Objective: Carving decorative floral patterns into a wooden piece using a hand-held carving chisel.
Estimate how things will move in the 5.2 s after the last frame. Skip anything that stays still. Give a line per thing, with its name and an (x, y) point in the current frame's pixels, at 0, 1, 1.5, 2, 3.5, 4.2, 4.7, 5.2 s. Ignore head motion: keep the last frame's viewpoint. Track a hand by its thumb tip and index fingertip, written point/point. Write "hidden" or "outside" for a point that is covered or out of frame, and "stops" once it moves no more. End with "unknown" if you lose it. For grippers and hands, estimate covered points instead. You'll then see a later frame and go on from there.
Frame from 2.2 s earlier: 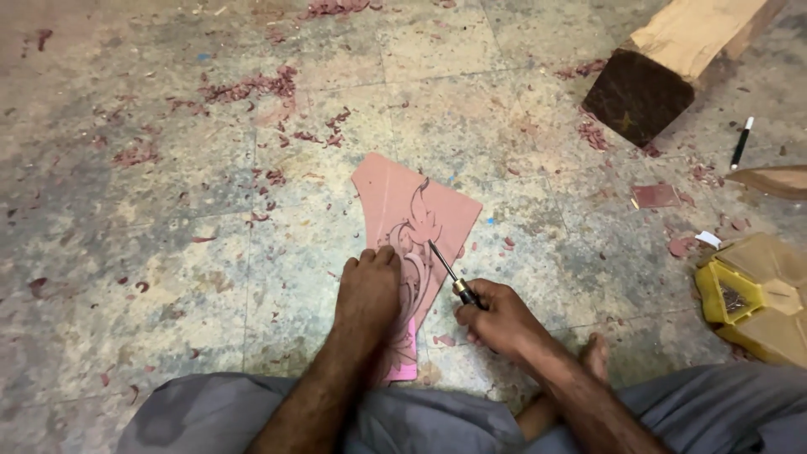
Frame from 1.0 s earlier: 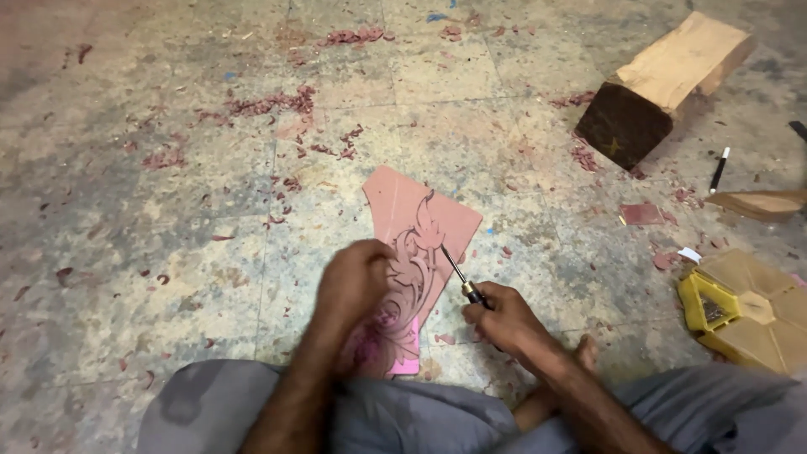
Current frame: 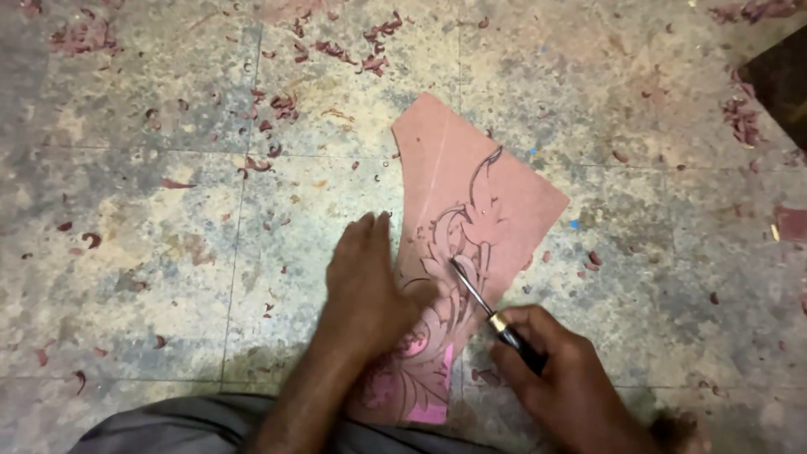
black-handled carving chisel with brass ferrule: (498, 324) (492, 339) (491, 336) (494, 340) (492, 342) (481, 303) (500, 330) (494, 337)
left hand: (436, 289)/(380, 214) (466, 306)/(385, 218) (464, 302)/(386, 223) (469, 307)/(390, 220) (465, 306)/(391, 215) (453, 281)/(393, 219) (423, 263)/(396, 222) (468, 310)/(385, 217)
right hand: (494, 352)/(495, 327) (495, 361)/(483, 315) (496, 356)/(484, 317) (496, 359)/(485, 322) (493, 361)/(484, 320) (496, 331)/(477, 300) (503, 351)/(489, 314) (499, 357)/(483, 319)

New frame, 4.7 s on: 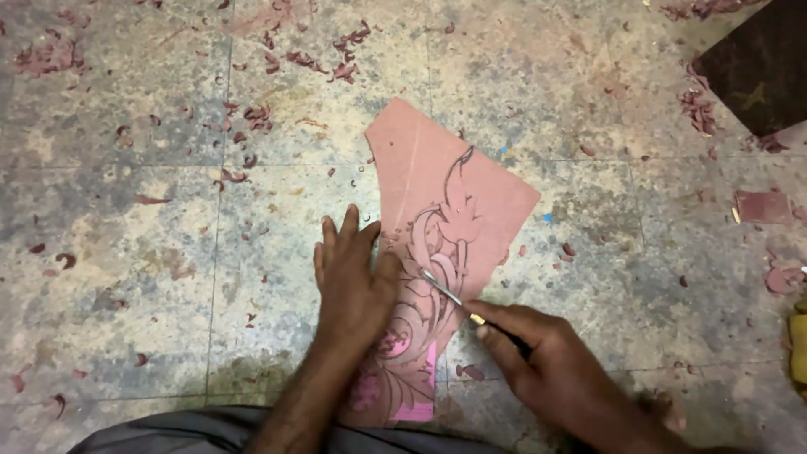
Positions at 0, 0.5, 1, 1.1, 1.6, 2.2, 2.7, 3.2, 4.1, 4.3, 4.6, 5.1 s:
black-handled carving chisel with brass ferrule: (477, 319) (472, 326) (467, 312) (461, 304) (469, 309) (476, 307) (473, 307) (478, 299) (475, 291) (472, 294) (444, 289) (486, 254)
left hand: (400, 261)/(371, 223) (446, 303)/(360, 218) (438, 289)/(361, 221) (435, 285)/(362, 221) (440, 287)/(365, 221) (446, 288)/(363, 224) (439, 286)/(362, 224) (444, 283)/(363, 221) (442, 280)/(360, 224) (438, 280)/(364, 221) (421, 275)/(369, 219) (447, 311)/(375, 228)
right hand: (481, 338)/(466, 305) (478, 345)/(461, 310) (477, 332)/(454, 295) (473, 324)/(452, 292) (475, 324)/(456, 297) (483, 324)/(462, 298) (478, 322)/(456, 299) (486, 312)/(462, 293) (483, 305)/(463, 288) (479, 309)/(458, 289) (461, 314)/(441, 287) (489, 270)/(480, 240)

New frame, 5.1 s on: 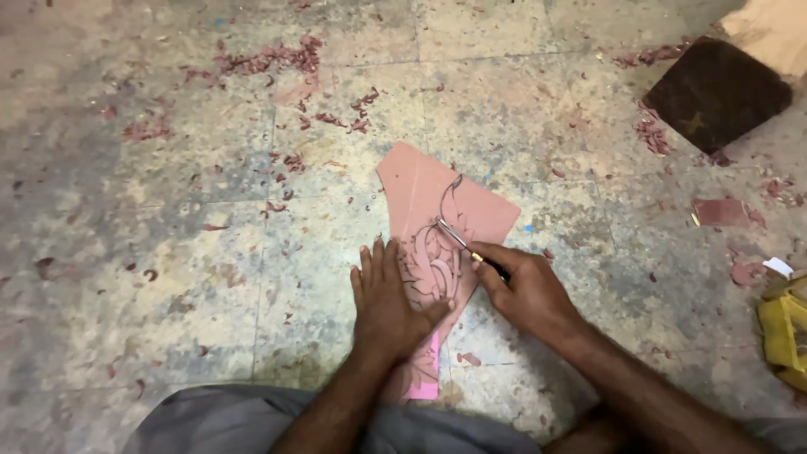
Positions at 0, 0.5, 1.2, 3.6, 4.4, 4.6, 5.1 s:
black-handled carving chisel with brass ferrule: (477, 256) (477, 255) (476, 253) (471, 270) (462, 280) (466, 278) (465, 272)
left hand: (449, 307)/(388, 241) (451, 316)/(397, 248) (433, 275)/(411, 270) (288, 291)/(298, 274) (432, 268)/(359, 224) stops
right hand: (479, 268)/(472, 246) (482, 274)/(479, 238) (483, 276)/(480, 249) (485, 287)/(472, 260) (479, 289)/(463, 277) (481, 283)/(465, 275) (484, 279)/(467, 272)

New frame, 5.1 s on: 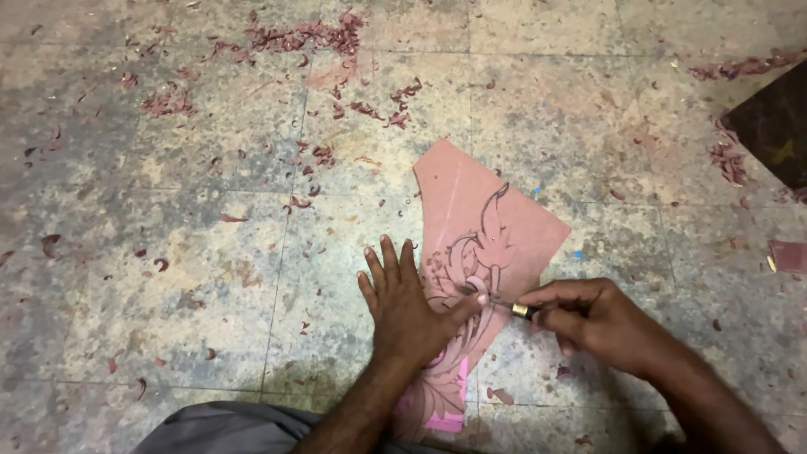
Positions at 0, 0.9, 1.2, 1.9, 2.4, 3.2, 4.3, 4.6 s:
black-handled carving chisel with brass ferrule: (520, 309) (519, 313) (512, 315) (512, 322) (497, 317) (506, 317) (520, 281) (513, 304)
left hand: (482, 300)/(398, 241) (484, 305)/(409, 243) (479, 307)/(408, 239) (482, 307)/(405, 241) (467, 299)/(413, 243) (477, 302)/(408, 241) (448, 293)/(414, 243) (447, 291)/(413, 243)
right hand: (543, 321)/(521, 308) (531, 320)/(513, 309) (529, 325)/(510, 313) (525, 341)/(510, 323) (510, 337)/(503, 312) (522, 329)/(507, 318) (537, 300)/(525, 275) (525, 325)/(516, 301)

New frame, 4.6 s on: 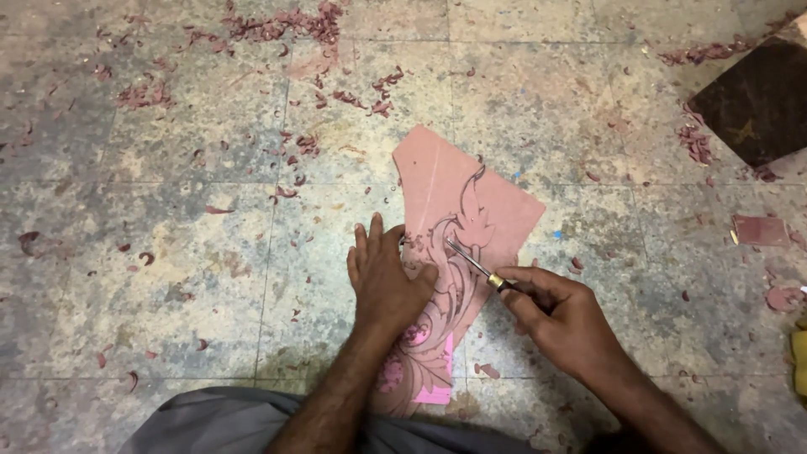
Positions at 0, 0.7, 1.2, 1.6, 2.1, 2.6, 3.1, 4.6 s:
black-handled carving chisel with brass ferrule: (496, 281) (490, 311) (480, 293) (489, 298) (487, 314) (484, 298) (487, 296) (490, 303)
left hand: (432, 273)/(399, 228) (465, 293)/(397, 227) (452, 281)/(400, 229) (459, 286)/(399, 227) (464, 291)/(399, 226) (457, 282)/(400, 226) (456, 280)/(401, 224) (464, 286)/(403, 222)
right hand: (507, 301)/(498, 279) (505, 327)/(494, 304) (493, 310)/(478, 291) (501, 310)/(486, 296) (498, 331)/(487, 306) (499, 310)/(484, 291) (500, 314)/(484, 289) (502, 322)/(493, 292)

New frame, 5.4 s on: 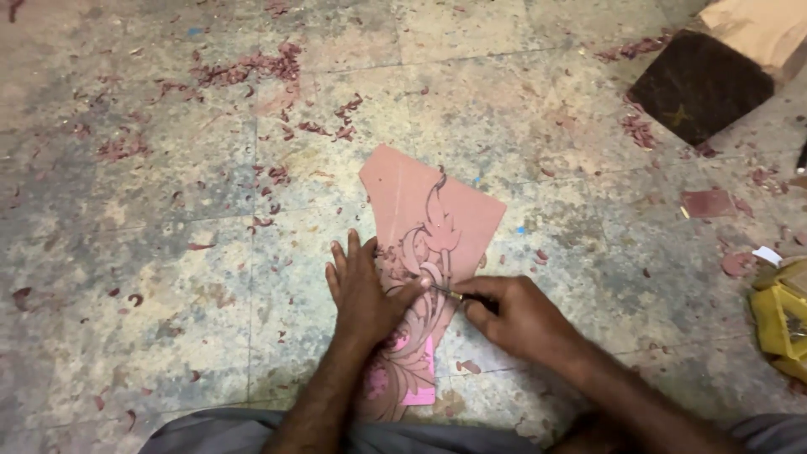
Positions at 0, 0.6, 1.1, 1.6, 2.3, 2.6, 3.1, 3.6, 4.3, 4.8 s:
black-handled carving chisel with brass ferrule: (455, 296) (453, 288) (444, 282) (493, 272) (500, 294) (500, 294) (500, 294) (489, 278) (461, 307) (448, 304)
left hand: (427, 287)/(369, 241) (424, 284)/(367, 241) (413, 274)/(355, 234) (398, 275)/(357, 229) (351, 235)/(322, 216) (347, 230)/(324, 211) (386, 271)/(382, 258) (389, 279)/(370, 253) (428, 297)/(352, 242) (421, 293)/(356, 241)
right hand: (463, 309)/(450, 292) (468, 301)/(450, 284) (459, 299)/(445, 276) (500, 289)/(498, 267) unknown

